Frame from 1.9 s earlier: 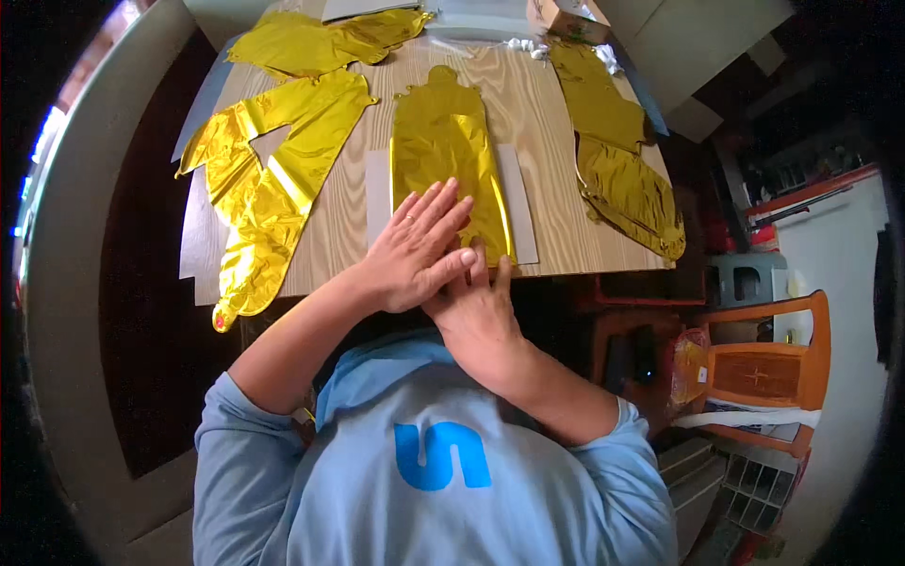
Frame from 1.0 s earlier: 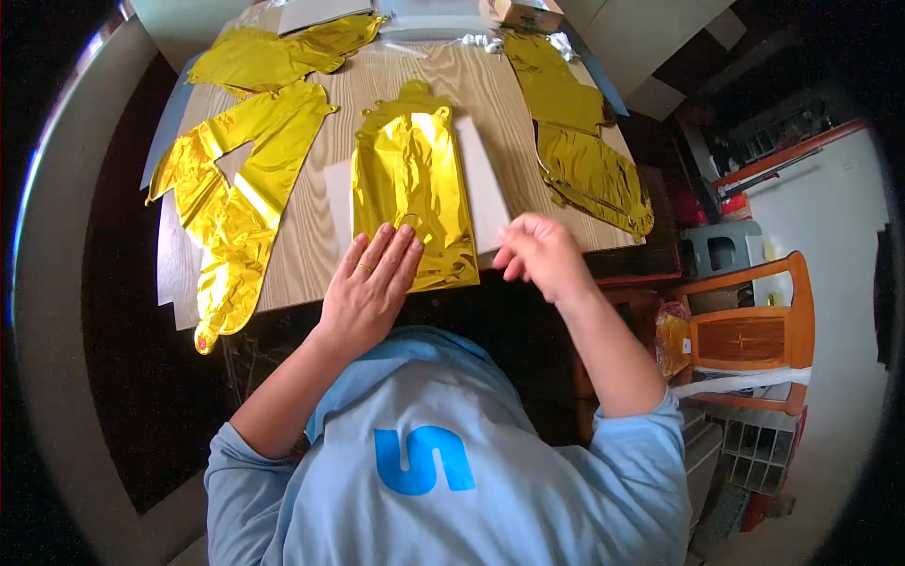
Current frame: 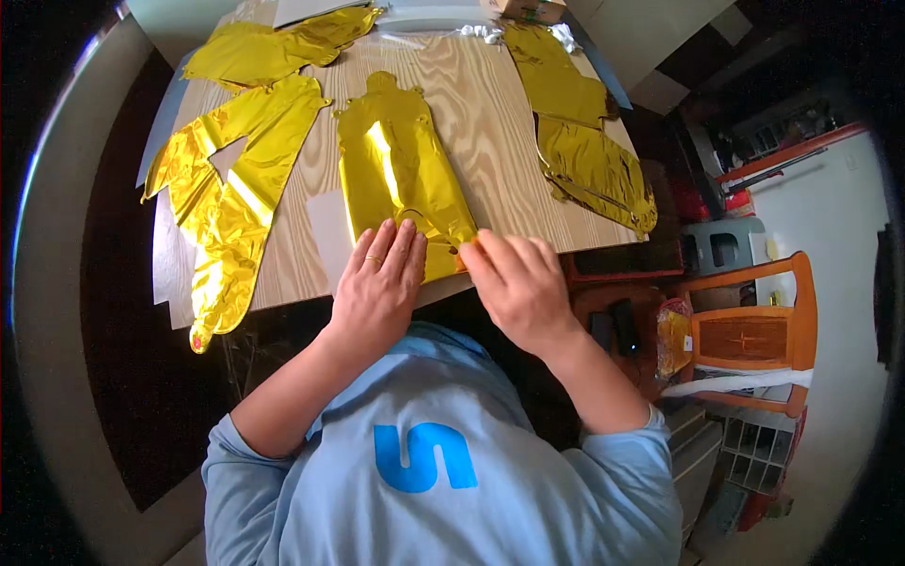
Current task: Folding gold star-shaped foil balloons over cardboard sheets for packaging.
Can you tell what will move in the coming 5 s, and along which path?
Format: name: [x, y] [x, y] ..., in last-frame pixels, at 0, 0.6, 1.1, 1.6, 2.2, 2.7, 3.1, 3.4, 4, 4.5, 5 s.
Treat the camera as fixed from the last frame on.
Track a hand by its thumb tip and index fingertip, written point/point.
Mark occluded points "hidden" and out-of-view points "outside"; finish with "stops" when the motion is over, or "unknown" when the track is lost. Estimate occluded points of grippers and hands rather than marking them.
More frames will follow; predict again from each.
gold foil balloon: [399, 184] [383, 185] [389, 180] [388, 182] [386, 179] [388, 175] [387, 174] [387, 173] [377, 177] stops
left hand: [410, 274]/[418, 238] [363, 275]/[371, 248] [361, 282]/[372, 251] [352, 281]/[367, 243] [354, 277]/[373, 241] [337, 254]/[319, 200] [347, 237]/[322, 190] [345, 237]/[316, 180] [349, 250]/[339, 184] [355, 256]/[363, 233] [369, 274]/[376, 254]
right hand: [482, 271]/[482, 252] [467, 257]/[464, 238] [465, 258]/[462, 239] [482, 239]/[488, 260] [465, 205]/[465, 224] [466, 201]/[466, 215] [464, 200]/[465, 215] [460, 201]/[463, 217] [463, 206]/[475, 208] [462, 215]/[465, 210] [464, 218]/[463, 212]

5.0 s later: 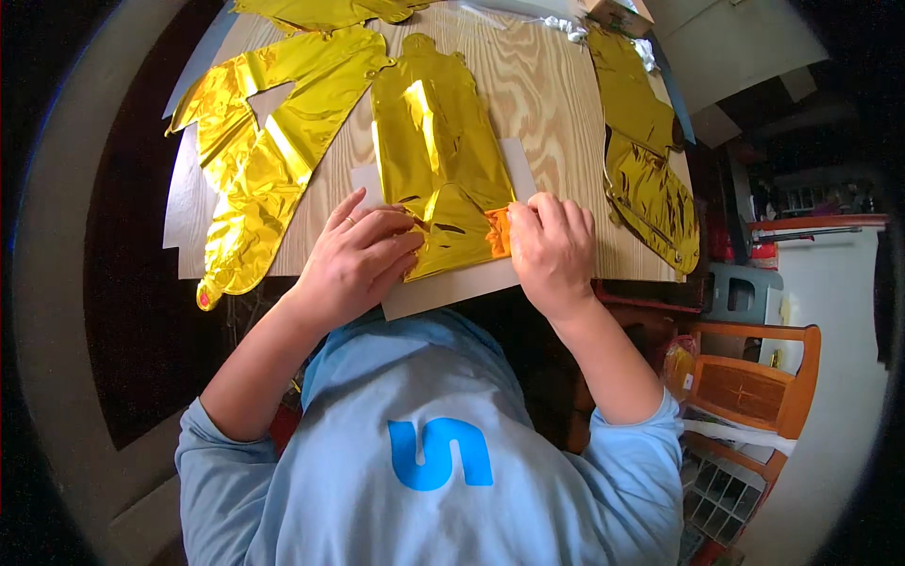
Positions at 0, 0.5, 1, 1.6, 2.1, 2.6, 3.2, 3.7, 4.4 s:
gold foil balloon: [438, 158] [443, 158] [441, 156] [441, 153] [452, 165] [445, 163] [418, 232] [443, 274] [465, 290]
white cardboard sheet: [447, 226] [447, 226] [447, 226] [447, 226] [447, 226] [447, 226] [431, 301] [456, 334] [458, 360]
left hand: [407, 260]/[420, 241] [408, 262]/[418, 241] [403, 267]/[418, 237] [483, 248]/[518, 189] [457, 156]/[480, 103] [420, 161]/[424, 100] [359, 282]/[389, 274] [391, 316]/[403, 281] [400, 303]/[386, 221]
right hand: [519, 221]/[519, 215] [431, 323]/[424, 253] [443, 323]/[421, 258] [445, 323]/[419, 263] [449, 322]/[423, 261] [460, 301]/[421, 259] [447, 355]/[440, 314] [621, 332]/[564, 260] [527, 324]/[554, 234]

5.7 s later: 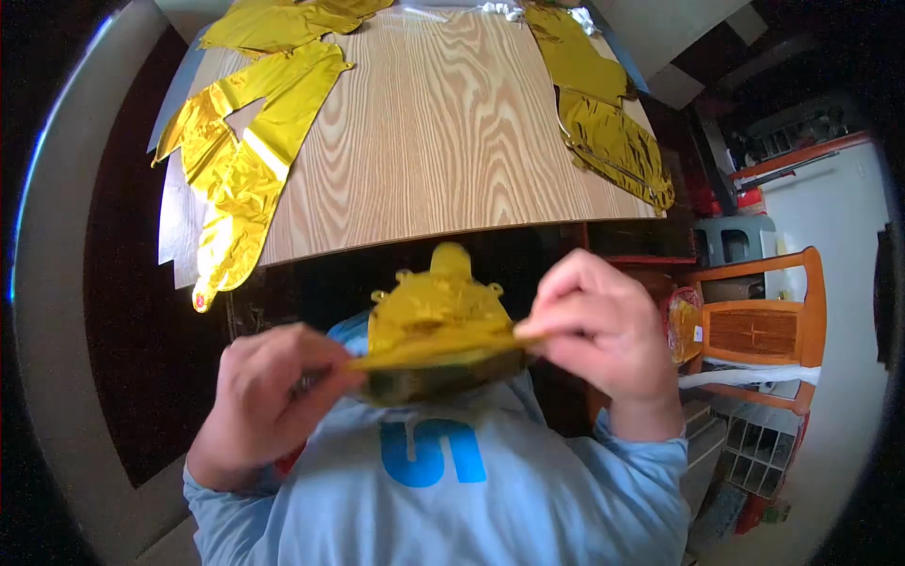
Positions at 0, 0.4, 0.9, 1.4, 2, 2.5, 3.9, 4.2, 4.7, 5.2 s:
gold foil balloon: [441, 337] [440, 236] [449, 179] [453, 175] [453, 190] [456, 188] [435, 188] stops
white cardboard sheet: [441, 365] [441, 261] [443, 209] [442, 208] [441, 216] [446, 215] [438, 213] [435, 213] [427, 206] [427, 206]
left hand: [357, 373]/[340, 359] [376, 186]/[359, 202] [458, 199]/[450, 138] [460, 204]/[450, 143] [451, 199]/[452, 149] [450, 201]/[453, 150] [423, 126]/[420, 111] [419, 148]/[415, 113] [441, 205]/[428, 145] [431, 206]/[429, 145]
right hand: [534, 341]/[528, 326] [488, 187]/[487, 187] [475, 141]/[479, 139] [540, 223]/[541, 259] [508, 222]/[506, 244] [513, 216]/[511, 229] [506, 215]/[525, 180] [499, 209]/[513, 177] [462, 187]/[471, 141] [428, 184]/[449, 128]

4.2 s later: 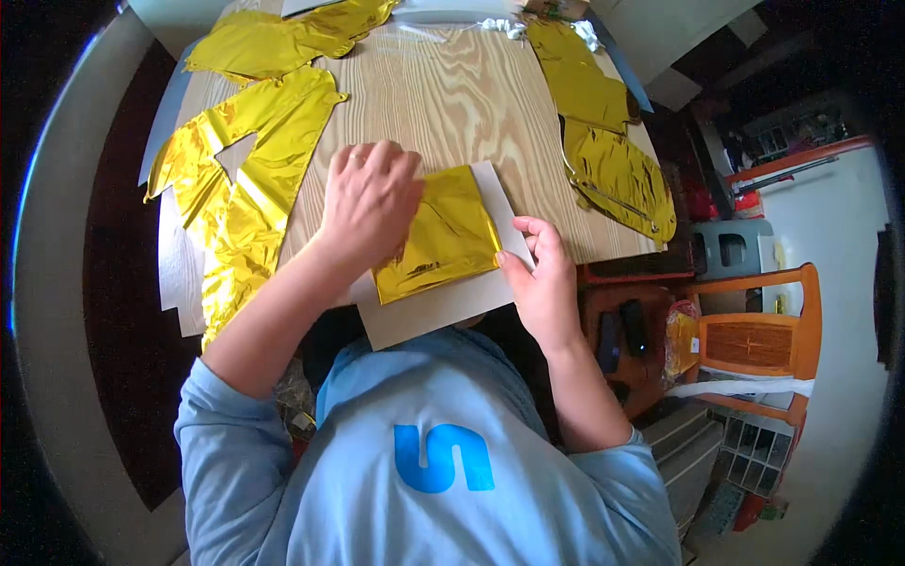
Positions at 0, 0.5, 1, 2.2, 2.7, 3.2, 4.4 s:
gold foil balloon: [436, 235] [440, 229] [437, 230] [425, 230] [439, 225] [441, 225] [407, 240]
white cardboard sheet: [437, 253] [430, 254] [430, 254] [430, 254] [430, 254] [435, 253] [596, 174]
left hand: [421, 193]/[416, 155] [445, 253]/[430, 189] [434, 254]/[431, 191] [418, 231]/[384, 171] [449, 249]/[405, 182] [448, 241]/[413, 179] [387, 164]/[380, 188]
right hand: [502, 255]/[517, 221] [467, 242]/[476, 194] [431, 231]/[451, 169] [439, 231]/[449, 167] [529, 221]/[534, 190] [511, 278]/[494, 283] [645, 240]/[636, 229]

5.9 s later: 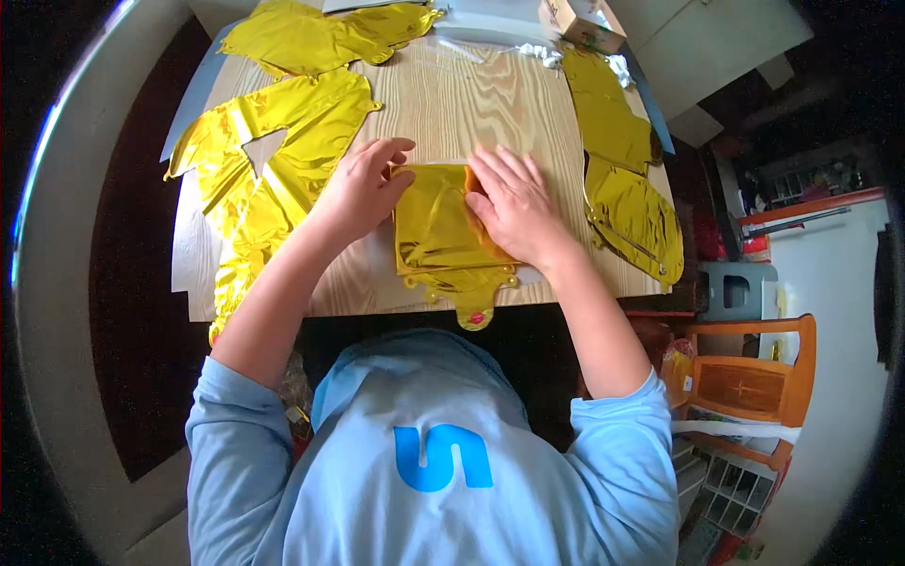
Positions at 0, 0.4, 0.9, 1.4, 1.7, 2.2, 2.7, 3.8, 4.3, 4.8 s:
gold foil balloon: [450, 233] [447, 242] [452, 238] [449, 242] [450, 242] [464, 238] [466, 241] stops
left hand: [407, 175]/[408, 145] [392, 189]/[391, 159] [448, 251]/[431, 181] [416, 289]/[434, 231] [417, 294]/[445, 239] [432, 249]/[437, 194] [438, 249]/[438, 192] stops
right hand: [471, 197]/[477, 157] [460, 208]/[466, 156] [457, 207]/[470, 153] [457, 204]/[471, 153] [456, 203]/[469, 152] [532, 187]/[531, 171] [518, 259]/[512, 274] [501, 237]/[496, 251] [500, 235]/[496, 251] [516, 272]/[515, 266]

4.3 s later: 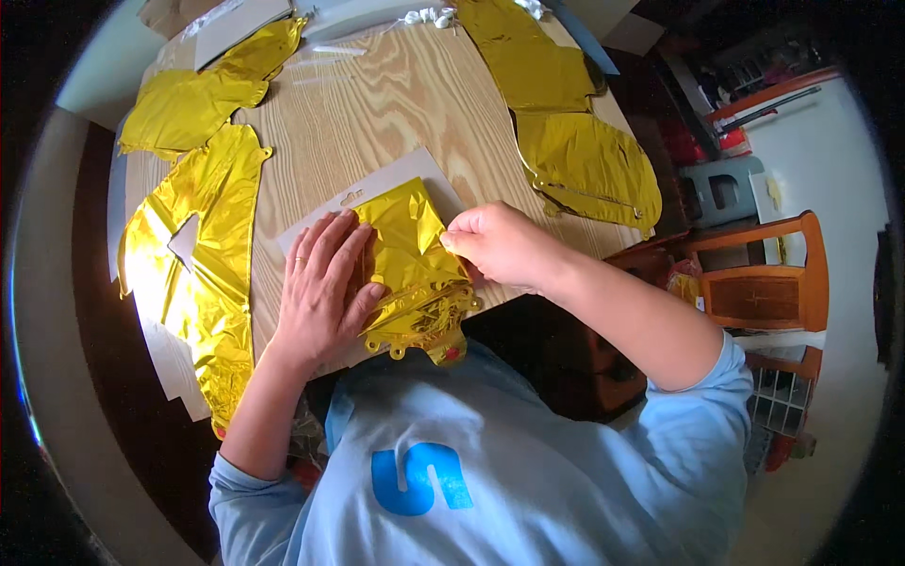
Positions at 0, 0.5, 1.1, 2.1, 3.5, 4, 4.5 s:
gold foil balloon: [407, 263] [405, 268] [393, 264] [386, 270] [378, 263] [372, 264] [369, 263]
left hand: [379, 285]/[363, 225] [381, 285]/[363, 225] [337, 288]/[326, 246] [336, 324]/[341, 313] [334, 319]/[337, 321] [333, 317]/[343, 322] [334, 323]/[340, 327]
right hand: [440, 239]/[443, 256] [465, 281]/[466, 270] [458, 263]/[461, 269] [465, 253]/[461, 257] [454, 252]/[460, 261] [447, 250]/[454, 246] [446, 249]/[450, 240]

